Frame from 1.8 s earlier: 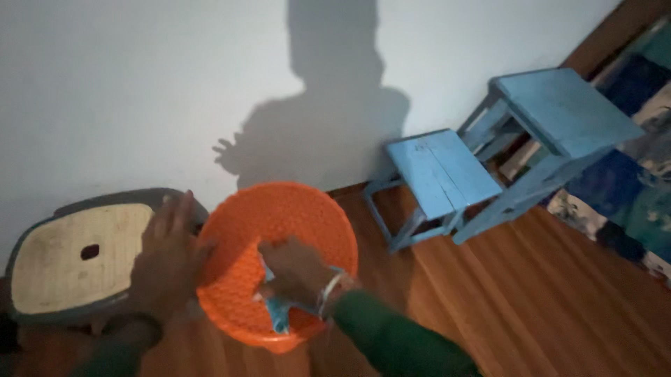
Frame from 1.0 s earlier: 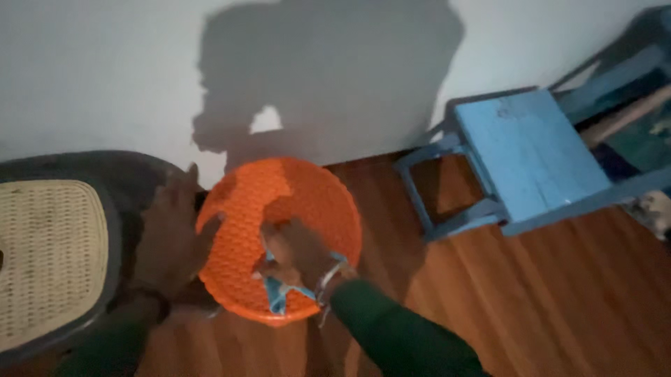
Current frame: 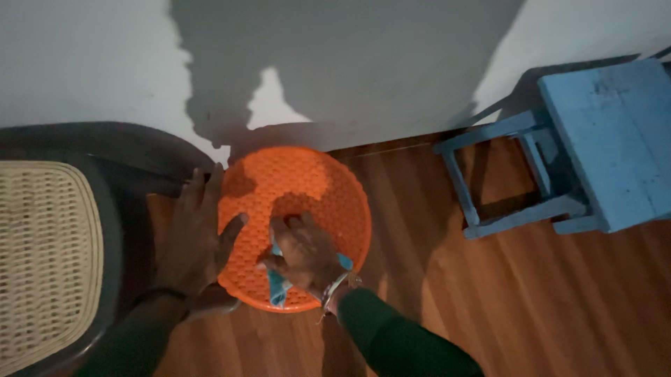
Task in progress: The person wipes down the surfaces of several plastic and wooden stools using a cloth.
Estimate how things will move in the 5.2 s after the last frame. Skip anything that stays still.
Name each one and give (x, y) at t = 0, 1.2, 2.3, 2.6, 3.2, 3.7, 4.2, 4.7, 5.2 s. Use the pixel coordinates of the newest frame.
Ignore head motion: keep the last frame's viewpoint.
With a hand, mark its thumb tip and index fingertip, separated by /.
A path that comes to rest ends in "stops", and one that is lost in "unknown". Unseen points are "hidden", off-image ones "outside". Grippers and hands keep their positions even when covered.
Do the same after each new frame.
blue cloth with white dots: (283, 276) (272, 204) (301, 181) (288, 233) (310, 146) (277, 203) (327, 150) (257, 187) (286, 119)
left hand: (247, 217)/(215, 168) (251, 246)/(229, 182) (263, 254)/(231, 183) (256, 242)/(237, 183) (266, 255)/(235, 190) (255, 248)/(253, 192) (261, 249)/(247, 187) (249, 236)/(215, 163) (256, 190)/(109, 10)
right hand: (255, 271)/(276, 236) (280, 219)/(269, 182) (315, 208)/(297, 175) (300, 239)/(297, 215) (316, 179)/(308, 143) (287, 233)/(281, 210) (311, 191)/(301, 158) (284, 216)/(253, 189) (296, 167)/(288, 131)

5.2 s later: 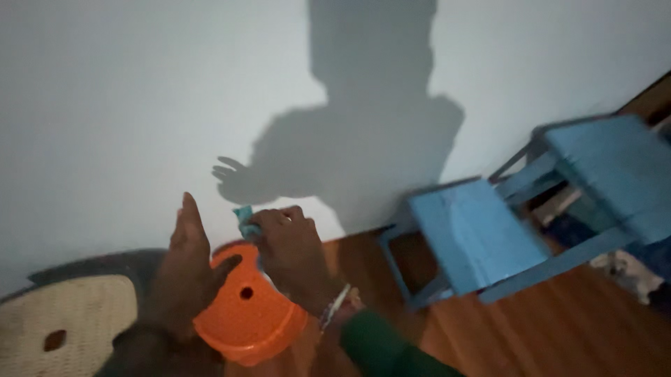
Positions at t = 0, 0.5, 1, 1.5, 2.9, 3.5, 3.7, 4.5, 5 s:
blue cloth with white dots: (247, 223) (337, 174) outside outside (563, 184) (541, 205) (539, 209) (563, 211) (559, 231)
left hand: (239, 257)/(187, 196) (342, 245)/(269, 8) outside outside (559, 157)/(546, 163) (535, 173)/(520, 180) (532, 179)/(517, 186) (566, 204)/(573, 179) (570, 205)/(574, 183)
right hand: (251, 237)/(249, 227) (346, 151)/(378, 154) unknown

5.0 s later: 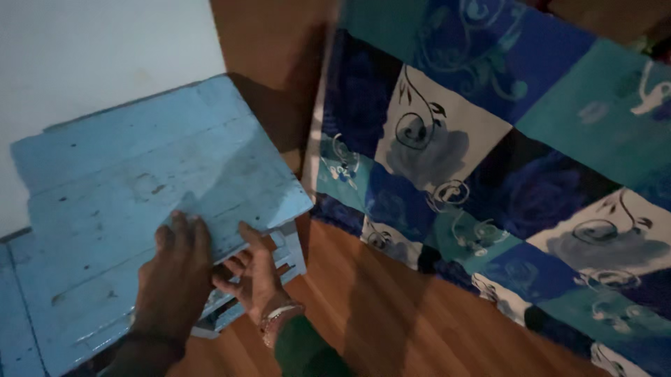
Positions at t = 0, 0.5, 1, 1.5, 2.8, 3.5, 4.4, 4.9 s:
blue cloth with white dots: (177, 323) (213, 337) (200, 308) (208, 308) (221, 374) outside outside outside
tall blue wooden stool: (163, 199) (167, 206) (171, 205) (175, 211) (198, 255) (190, 290) (187, 341) (196, 372)
left hand: (198, 260)/(195, 215) (185, 289)/(169, 288) (161, 283)/(176, 270) (155, 265)/(154, 259) (171, 328)/(170, 318) outside/(158, 356) outside outside
right hand: (246, 231)/(238, 232) (250, 232)/(226, 238) (252, 230)/(235, 233) (257, 234)/(237, 239) (277, 298)/(262, 309) (279, 340)/(259, 340) outside outside

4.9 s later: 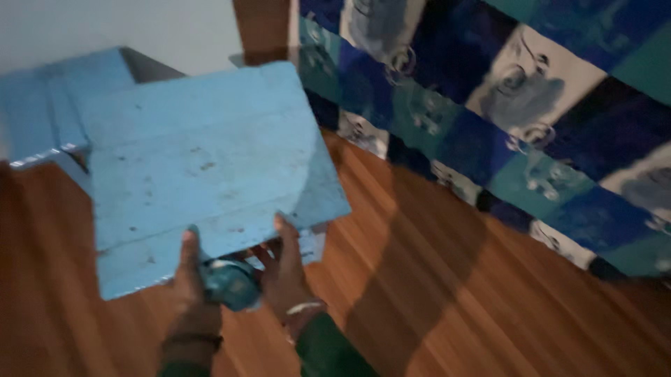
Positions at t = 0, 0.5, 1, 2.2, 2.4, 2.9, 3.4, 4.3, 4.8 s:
blue cloth with white dots: (232, 284) (223, 333) outside outside outside outside outside outside outside
tall blue wooden stool: (213, 176) (203, 221) (218, 277) outside outside outside outside outside outside
left hand: (193, 232)/(193, 225) (177, 286)/(162, 277) (188, 350)/(170, 327) outside outside outside outside outside outside
right hand: (278, 221)/(263, 222) (274, 267)/(262, 261) (293, 326)/(276, 314) outside outside outside outside outside outside

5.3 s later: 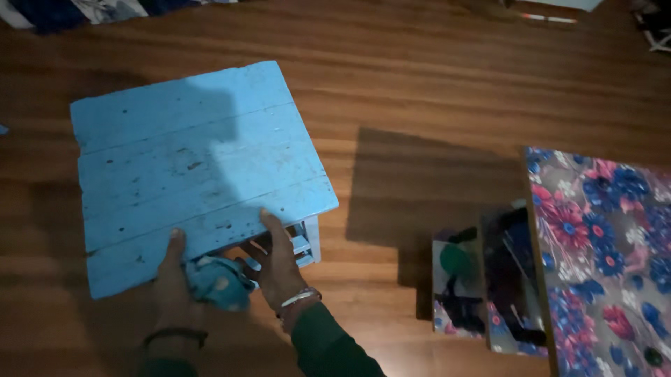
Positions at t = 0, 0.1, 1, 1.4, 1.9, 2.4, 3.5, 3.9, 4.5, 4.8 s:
blue cloth with white dots: (219, 282) (219, 284) outside outside outside outside outside outside outside outside
tall blue wooden stool: (199, 176) (203, 180) (267, 317) outside outside outside outside outside outside outside
left hand: (179, 233)/(185, 226) (178, 234)/(183, 230) (239, 371)/(229, 343) outside outside outside outside outside outside outside
right hand: (265, 214)/(255, 217) (265, 219)/(255, 222) (336, 335)/(315, 327) outside outside outside outside outside outside outside

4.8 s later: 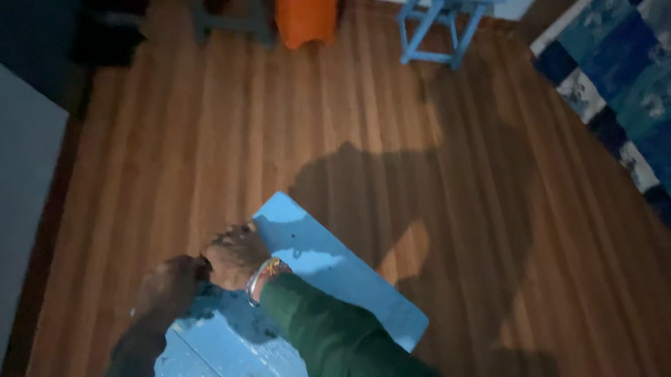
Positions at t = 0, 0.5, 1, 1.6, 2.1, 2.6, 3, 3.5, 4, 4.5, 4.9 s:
blue cloth with white dots: (204, 298) (186, 323) (100, 339) outside outside outside outside outside outside outside outside
tall blue wooden stool: (288, 306) (234, 329) (147, 354) outside outside outside outside outside outside outside outside
left hand: (198, 267)/(201, 272) (192, 292)/(189, 277) (91, 290)/(92, 302) outside outside outside outside outside outside outside outside
right hand: (211, 276)/(211, 261) (204, 287)/(207, 277) (108, 302)/(123, 289) outside outside outside outside outside outside outside outside

